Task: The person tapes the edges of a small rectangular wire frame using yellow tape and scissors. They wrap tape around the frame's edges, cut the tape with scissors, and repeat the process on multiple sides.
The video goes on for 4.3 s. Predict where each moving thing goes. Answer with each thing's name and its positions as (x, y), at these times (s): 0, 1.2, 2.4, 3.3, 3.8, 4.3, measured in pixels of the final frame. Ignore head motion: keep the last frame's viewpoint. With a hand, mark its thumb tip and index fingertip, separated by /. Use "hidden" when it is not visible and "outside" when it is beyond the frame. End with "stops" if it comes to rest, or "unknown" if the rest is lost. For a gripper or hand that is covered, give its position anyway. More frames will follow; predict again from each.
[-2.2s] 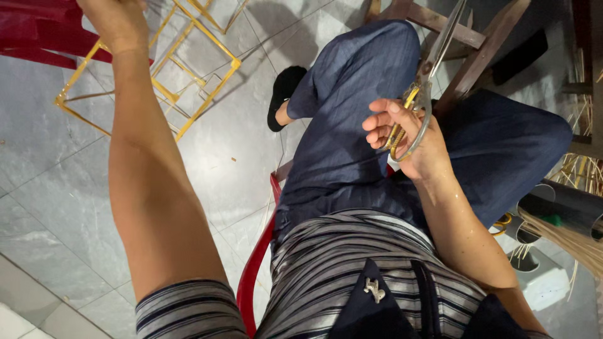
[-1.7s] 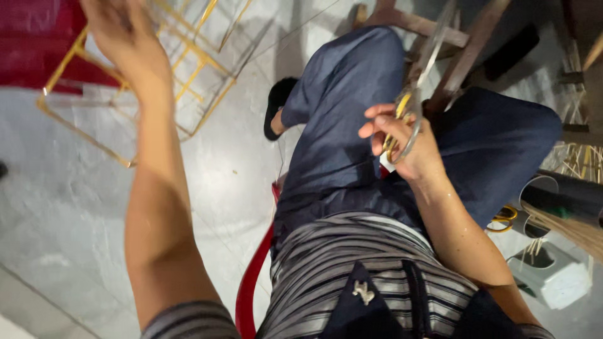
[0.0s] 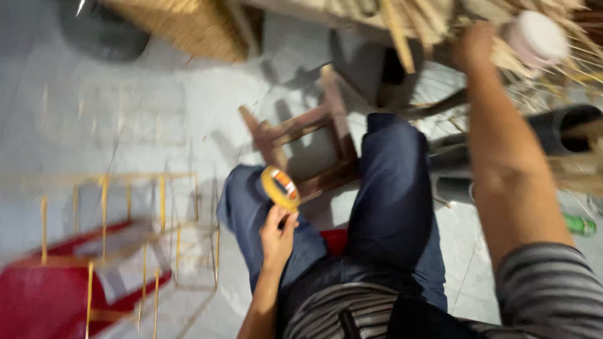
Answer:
yellow tape roll: (280, 188) (171, 191) (158, 208) (199, 221) (198, 210) (341, 252)
pale rectangular wire frame: (127, 118) (127, 118) (192, 68) (314, 150) (313, 149) (314, 157)
left hand: (294, 213)/(290, 206) (192, 208)/(185, 207) (183, 223)/(177, 218) (224, 222)/(206, 215) (226, 211)/(210, 205) (335, 293)/(337, 266)
right hand: (450, 21)/(465, 15) (116, 158)/(82, 126) (244, 69)/(237, 70) (403, 136)/(390, 138) (399, 130)/(394, 131) (352, 224)/(340, 187)

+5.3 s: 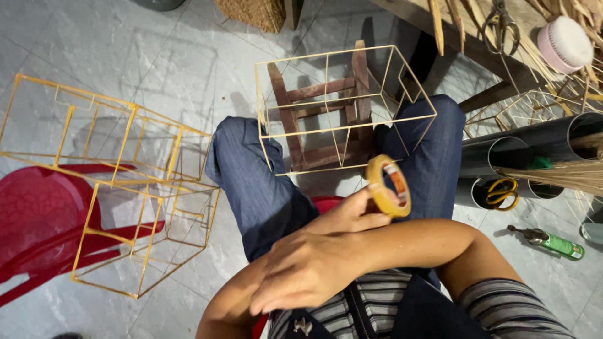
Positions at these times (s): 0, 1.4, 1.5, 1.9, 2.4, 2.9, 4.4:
yellow tape roll: (388, 186) (399, 187) (394, 182) (400, 184) (404, 182) (338, 184) (285, 142)
left hand: (386, 220)/(395, 194) (389, 223)/(400, 202) (389, 219)/(400, 199) (391, 220)/(403, 200) (395, 219)/(408, 198) (328, 226)/(342, 203) (255, 141)/(263, 130)
right hand: (272, 314)/(258, 311) (288, 314)/(277, 309) (286, 309)/(274, 303) (286, 313)/(273, 308) (285, 316)/(272, 314) (362, 184)/(353, 137) (310, 141)/(307, 140)

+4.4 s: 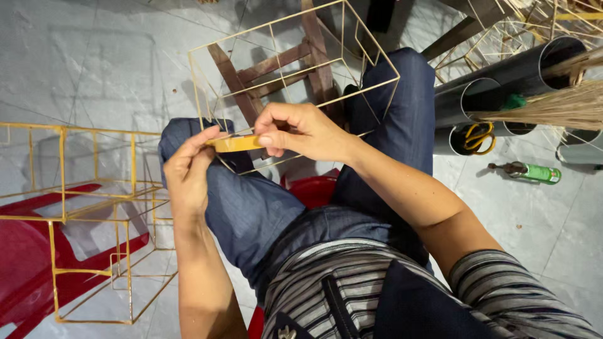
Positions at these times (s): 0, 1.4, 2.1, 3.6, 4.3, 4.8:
yellow tape roll: (239, 141) (410, 63) (401, 75) (371, 178) (305, 205) (378, 187)
pale rectangular wire frame: (292, 87) (284, 96) (288, 98) (321, 153) (304, 137) (296, 135)
left hand: (208, 145)/(213, 130) (212, 146)/(211, 142) (283, 126)/(264, 129) (325, 182)/(314, 183) (257, 197)/(254, 184) (239, 183)/(236, 181)
right hand: (263, 139)/(261, 137) (404, 82)/(389, 71) (384, 88)/(386, 83) (393, 198)/(387, 170) (334, 244)/(317, 210) (397, 213)/(381, 191)

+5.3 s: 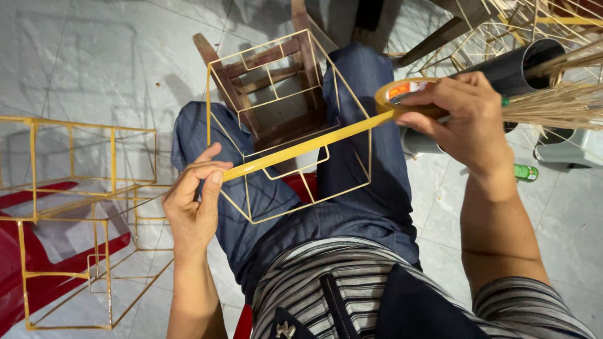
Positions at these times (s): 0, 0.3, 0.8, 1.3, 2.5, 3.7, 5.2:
yellow tape roll: (411, 98) (382, 105) (387, 110) (397, 109) (256, 184) (427, 104) (398, 110)
pale rectangular wire frame: (290, 127) (288, 127) (296, 125) (300, 120) (288, 133) (291, 128) (285, 127)
left hand: (219, 169)/(222, 171) (224, 168)/(228, 163) (306, 152)/(296, 150) (379, 119)/(373, 109) (211, 194)/(207, 178) (187, 179)/(187, 183) (386, 124)/(378, 125)
right hand: (398, 123)/(410, 103) (384, 122)/(369, 105) (371, 125)/(371, 112) (393, 118)/(388, 93) (277, 202)/(282, 175) (412, 122)/(424, 104) (406, 119)/(407, 100)

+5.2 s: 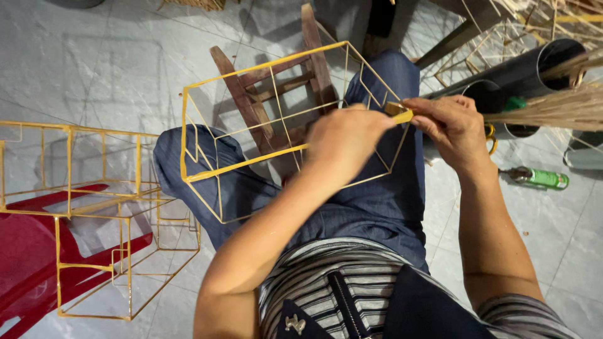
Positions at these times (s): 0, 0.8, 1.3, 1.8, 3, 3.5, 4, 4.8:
yellow tape roll: (401, 112) (434, 170) (307, 183) (337, 226) (408, 144) (391, 147) (407, 150) (320, 94)
pale rectangular wire frame: (290, 130) (309, 176) (310, 157) (310, 149) (306, 149) (308, 147) (312, 142) (299, 109)
left hand: (388, 126)/(381, 127) (381, 212)/(334, 193) (259, 190)/(262, 180) (256, 199)/(256, 182) (241, 183)/(240, 173) (298, 176)/(291, 174) (399, 149)/(387, 148) (259, 152)/(276, 150)
right hand: (410, 121)/(410, 103) (458, 188)/(444, 162) (322, 191)/(327, 171) (368, 276)/(348, 236) (402, 153)/(405, 130) (400, 154)/(398, 139) (404, 154)/(398, 153) (312, 155)/(323, 127)

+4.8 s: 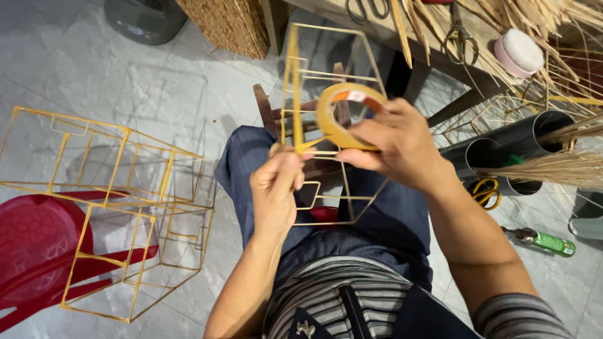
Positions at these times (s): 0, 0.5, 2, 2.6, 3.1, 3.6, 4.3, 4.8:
yellow tape roll: (353, 117) (333, 143) (373, 149) (390, 163) (349, 163) (315, 170) (305, 153) (307, 153)
pale rectangular wire frame: (334, 127) (328, 148) (319, 145) (324, 145) (306, 149) (329, 148) (323, 172) (323, 167)
left hand: (296, 159)/(310, 160) (289, 162)/(291, 161) (305, 164)/(300, 155) (371, 163)/(369, 151) (322, 151)/(321, 148) (277, 184)/(281, 198) (282, 176)/(268, 174) (281, 171)/(273, 171)
right hand: (341, 165)/(352, 144) (334, 160)/(336, 140) (366, 157)/(363, 141) (386, 175)/(383, 153) (347, 183)/(345, 171) (337, 185)/(319, 168) (302, 168)/(296, 140) (313, 154)/(304, 139)

